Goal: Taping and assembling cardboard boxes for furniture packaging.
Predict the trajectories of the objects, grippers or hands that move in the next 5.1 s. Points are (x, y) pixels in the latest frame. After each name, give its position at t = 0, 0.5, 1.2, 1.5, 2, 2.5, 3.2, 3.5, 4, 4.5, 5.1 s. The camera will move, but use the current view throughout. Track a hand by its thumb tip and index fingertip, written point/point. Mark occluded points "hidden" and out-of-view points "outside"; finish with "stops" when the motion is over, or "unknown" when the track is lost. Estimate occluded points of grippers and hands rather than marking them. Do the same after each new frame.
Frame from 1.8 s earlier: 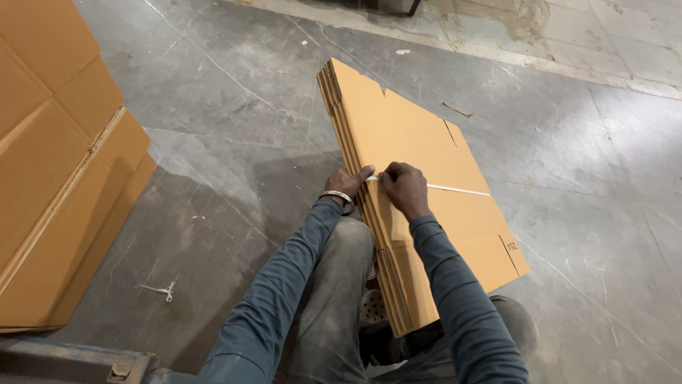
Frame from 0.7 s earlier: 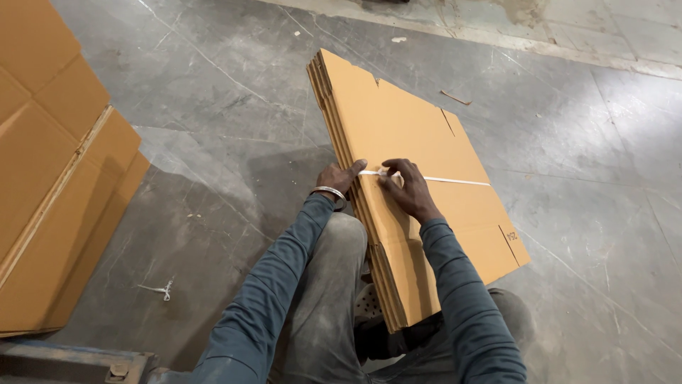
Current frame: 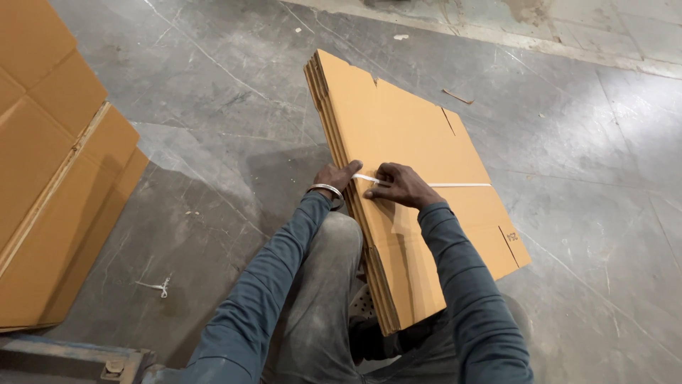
brown cardboard box: (418, 176) (406, 190) (400, 174) (404, 158) (398, 140) (394, 145) (390, 136) (393, 149) (392, 153) (369, 166) (356, 178)
stack of flattened cardboard boxes: (404, 187) (400, 198) (399, 180) (403, 164) (397, 145) (394, 150) (390, 141) (394, 152) (393, 156) (369, 172) (367, 287)
white plastic strap: (453, 186) (497, 128) stops
roll of clear packing tape: hidden hidden hidden hidden (366, 251) (446, 239) hidden hidden hidden hidden hidden
left hand: (361, 163)/(344, 182) (340, 170)/(326, 177) (310, 174)/(300, 174) (307, 198)/(299, 198) (310, 207)/(303, 210) (321, 227)/(303, 224) (301, 227)/(283, 227) (297, 224)/(280, 231) (291, 222)/(271, 236) (245, 239)/(221, 250) (243, 233)/(220, 229)
right hand: (366, 193)/(385, 185) (395, 201)/(407, 198) (465, 195)/(472, 187) (440, 198)/(446, 190) (364, 282)/(358, 269) (445, 259)/(448, 255) (447, 243)/(449, 253) (454, 234)/(441, 245) (441, 245)/(429, 254) (406, 275)/(396, 284) (450, 251)/(456, 265)

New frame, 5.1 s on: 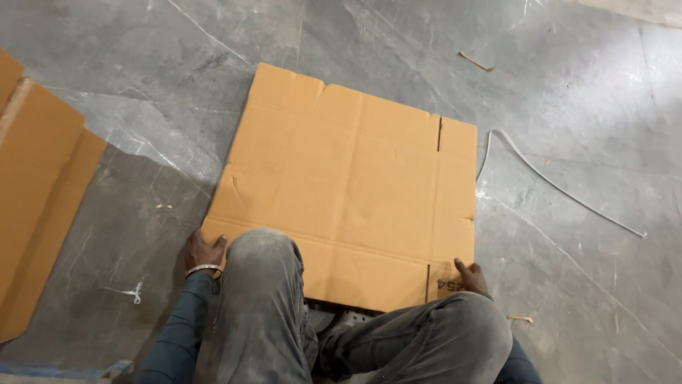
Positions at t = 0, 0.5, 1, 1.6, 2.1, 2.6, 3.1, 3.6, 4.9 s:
brown cardboard box: (346, 192) (359, 213) (399, 175) (427, 234) (389, 278) (372, 257) (465, 216) (424, 236) (356, 170)
left hand: (225, 236)/(202, 230) (216, 211)/(189, 218) (117, 167)/(132, 164) (253, 249)/(146, 209) (497, 343)/(538, 281) outside outside outside/(342, 337) outside
right hand: (456, 258)/(462, 271) (512, 248)/(518, 260) (675, 290)/(655, 267) outside unknown

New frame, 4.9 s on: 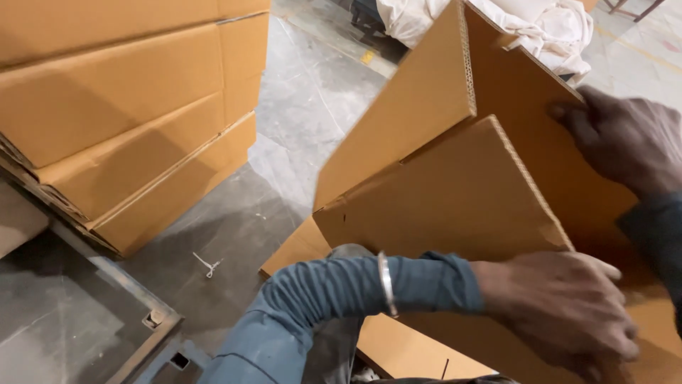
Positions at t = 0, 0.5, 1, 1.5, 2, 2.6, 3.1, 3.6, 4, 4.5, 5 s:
brown cardboard box: (480, 203) (478, 213) (497, 249) (502, 232) (460, 235) (497, 247) (485, 257) (481, 261) (492, 264) (471, 242) (477, 245)
left hand: (594, 377)/(600, 344) (526, 248)/(493, 218) (612, 292)/(591, 238) outside/(673, 360) outside (368, 73)/(360, 41) (346, 99)/(372, 120) (341, 130)/(347, 132) (351, 121)/(361, 125) (368, 127)/(379, 132) (351, 121)/(363, 123)
right hand: (556, 112)/(571, 109) (604, 199)/(611, 161) (675, 278)/outside (607, 203)/(613, 212) (606, 207)/(608, 208) (627, 217)/(635, 221) (620, 216)/(626, 217) (641, 248)/(651, 213) (676, 294)/(666, 294) (633, 295)/(635, 289) (618, 345)/(615, 306)

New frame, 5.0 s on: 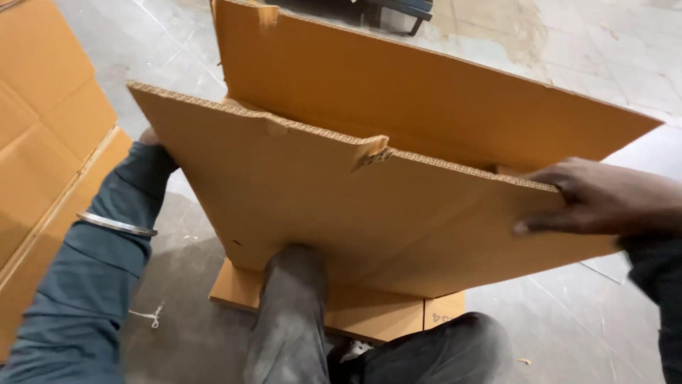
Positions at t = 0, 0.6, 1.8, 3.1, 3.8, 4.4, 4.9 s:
brown cardboard box: (373, 187) (374, 188) (382, 205) (391, 223) (383, 209) (387, 192) (385, 194)
left hand: (200, 104)/(219, 101) (186, 108)/(211, 114) (368, 208)/(359, 151) (375, 232)/(339, 210) (299, 204)/(268, 144) (299, 204)/(260, 145) (180, 77)/(214, 73)
right hand: (511, 233)/(507, 194) (506, 200)/(507, 178) (426, 182)/(420, 169) (450, 204)/(456, 199) (423, 219)/(447, 193) (510, 151)/(535, 148) (515, 152)/(544, 155)

